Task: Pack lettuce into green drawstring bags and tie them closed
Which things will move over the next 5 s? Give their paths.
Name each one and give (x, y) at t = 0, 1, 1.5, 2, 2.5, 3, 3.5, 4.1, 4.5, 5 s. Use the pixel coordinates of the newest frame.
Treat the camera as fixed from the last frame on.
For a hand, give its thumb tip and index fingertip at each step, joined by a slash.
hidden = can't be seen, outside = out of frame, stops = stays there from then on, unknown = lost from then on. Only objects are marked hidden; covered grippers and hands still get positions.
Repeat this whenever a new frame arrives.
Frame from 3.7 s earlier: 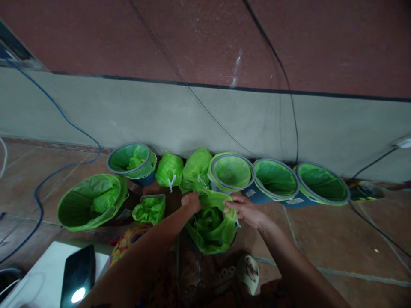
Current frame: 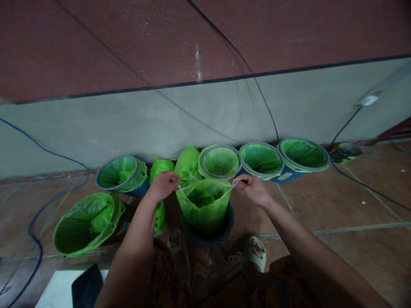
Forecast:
filled green drawstring bag: (205, 205) (212, 210) (208, 207) (208, 213) (207, 214) (207, 214) (207, 213) (210, 209) stops
left hand: (184, 182)/(185, 178) (219, 193)/(219, 188) (211, 183)/(213, 190) (221, 198)/(223, 203) (216, 190)/(215, 197) (213, 192)/(218, 191) (209, 185)/(217, 180) (214, 181)/(218, 182) (215, 183)/(221, 183) (216, 184)/(220, 185)
right hand: (235, 182)/(234, 185) (225, 166)/(228, 170) (234, 163)/(233, 165) (219, 172)/(218, 173) (220, 192)/(218, 196) (218, 185)/(215, 187) (211, 188)/(214, 191) (217, 181)/(216, 184) (223, 179)/(218, 175) (238, 169)/(236, 165)

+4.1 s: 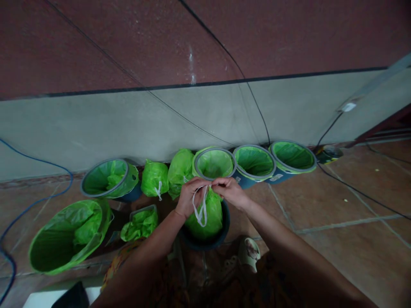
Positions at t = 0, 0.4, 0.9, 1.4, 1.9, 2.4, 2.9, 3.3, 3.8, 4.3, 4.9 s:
left hand: (209, 187)/(213, 188) (211, 188)/(217, 189) (211, 189)/(216, 190) (210, 191)/(216, 192) (207, 194)/(208, 197) (205, 182)/(201, 191) (211, 196)/(212, 194) (213, 194)/(213, 184) (207, 191)/(210, 182) (206, 191)/(212, 184) (210, 194)/(210, 197)
right hand: (212, 187)/(211, 189) (219, 184)/(214, 180) (233, 173)/(231, 169) (213, 185)/(218, 195) (216, 184)/(221, 188) (211, 186)/(209, 188) (210, 188)/(208, 191) (210, 185)/(212, 186) (209, 187)/(209, 192) (208, 195)/(211, 196) (210, 194)/(212, 193)

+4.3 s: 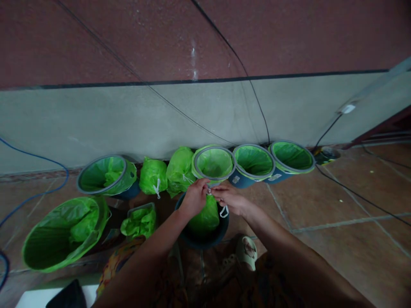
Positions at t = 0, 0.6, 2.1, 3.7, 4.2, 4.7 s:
filled green drawstring bag: (205, 218) (205, 218) (214, 215) (156, 166) stops
empty green drawstring bag: (141, 222) (141, 222) (141, 222) (141, 222) (141, 214) hidden
left hand: (206, 190)/(212, 183) (210, 193)/(210, 196) (209, 212)/(207, 188) (157, 170)/(158, 163) (149, 174)/(152, 168) (166, 187)/(163, 167)
right hand: (209, 193)/(212, 195) (211, 193)/(212, 192) (202, 191)/(203, 192) (138, 202)/(140, 202) (132, 208)/(135, 210) unknown

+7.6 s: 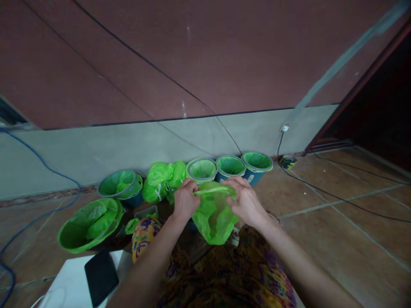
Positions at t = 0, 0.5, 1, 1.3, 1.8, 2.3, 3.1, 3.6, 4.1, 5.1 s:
empty green drawstring bag: (215, 214) (216, 228) (218, 223) (220, 219) (219, 197) (228, 166) (201, 203) (198, 220) (175, 227) (190, 193)
left hand: (194, 194)/(194, 196) (201, 193)/(205, 191) (215, 199)/(214, 189) (201, 194)/(208, 188) (171, 197)/(174, 191) (146, 151)/(144, 137) (167, 205)/(174, 210) unknown
right hand: (229, 195)/(221, 184) (209, 200)/(210, 196) (221, 190)/(223, 189) (235, 184)/(235, 186) (285, 175)/(288, 179) (335, 143)/(335, 122) (222, 241)/(209, 228) (188, 267)/(184, 255) (212, 195)/(205, 204) (238, 183)/(232, 170)

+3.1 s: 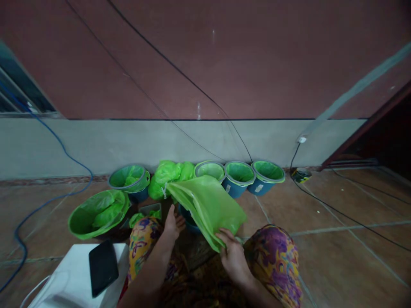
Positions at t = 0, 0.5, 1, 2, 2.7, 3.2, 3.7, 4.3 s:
empty green drawstring bag: (209, 208) (204, 226) (181, 231) (205, 199) (203, 187) (207, 188) (179, 243) (177, 243)
right hand: (227, 252)/(214, 235) (190, 273)/(186, 259) (221, 201)/(211, 209) (251, 194)/(245, 178) (263, 191)/(261, 189) (290, 170)/(280, 176) (222, 205)/(222, 212) (215, 206)/(215, 215)

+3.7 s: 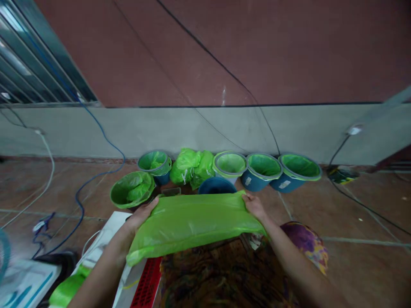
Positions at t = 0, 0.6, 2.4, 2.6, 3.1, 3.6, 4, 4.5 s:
empty green drawstring bag: (198, 222) (196, 223) (216, 194) (220, 194) (222, 196) (228, 198) (225, 196) (225, 203)
left hand: (161, 198)/(164, 204) (163, 221)/(164, 222) (211, 193)/(211, 194) (216, 196)/(217, 196) (212, 192)/(215, 191) (213, 184)/(215, 187) (221, 181)/(209, 172) (203, 186)/(205, 184)
right hand: (242, 195)/(241, 201) (234, 195)/(233, 204) (224, 201)/(223, 198) (230, 197)/(227, 193) (231, 198)/(228, 190) (228, 187)/(227, 182) (225, 186)/(225, 191) (243, 190)/(243, 186)

